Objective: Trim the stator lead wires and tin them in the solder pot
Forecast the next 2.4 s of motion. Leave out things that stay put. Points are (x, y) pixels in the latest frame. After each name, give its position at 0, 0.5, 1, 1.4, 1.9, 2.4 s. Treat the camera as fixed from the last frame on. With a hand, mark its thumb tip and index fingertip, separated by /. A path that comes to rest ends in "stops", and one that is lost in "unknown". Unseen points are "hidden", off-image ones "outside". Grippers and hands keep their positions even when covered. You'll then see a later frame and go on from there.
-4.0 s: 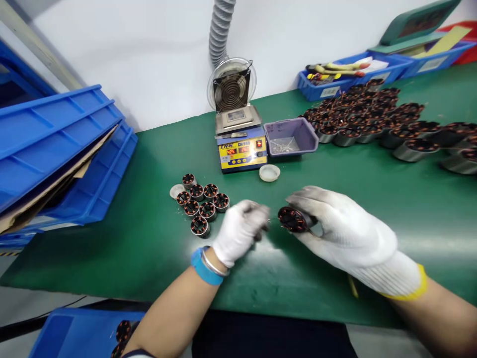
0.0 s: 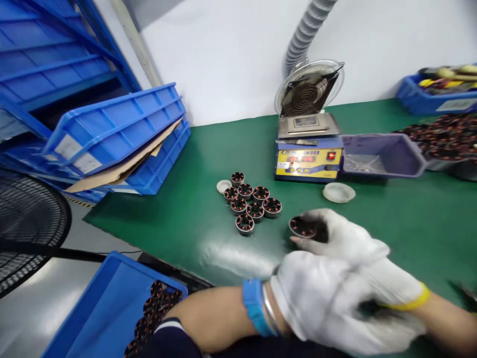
copper-wound stator: (306, 230) (266, 234) (260, 233) (260, 233) (260, 233) (266, 236)
copper-wound stator: (244, 224) (244, 220) (241, 221) (238, 236) (249, 250) (270, 260)
copper-wound stator: (238, 206) (238, 206) (238, 207) (244, 218) hidden hidden
copper-wound stator: (231, 194) hidden hidden hidden (228, 208) (237, 212)
left hand: (398, 324)/(383, 295) (248, 229)/(247, 200) (239, 216)/(245, 198) (235, 230)/(254, 209) (251, 250)/(261, 216) (276, 262)/(267, 221)
right hand: (297, 231)/(301, 218) (277, 245)/(271, 229) unknown

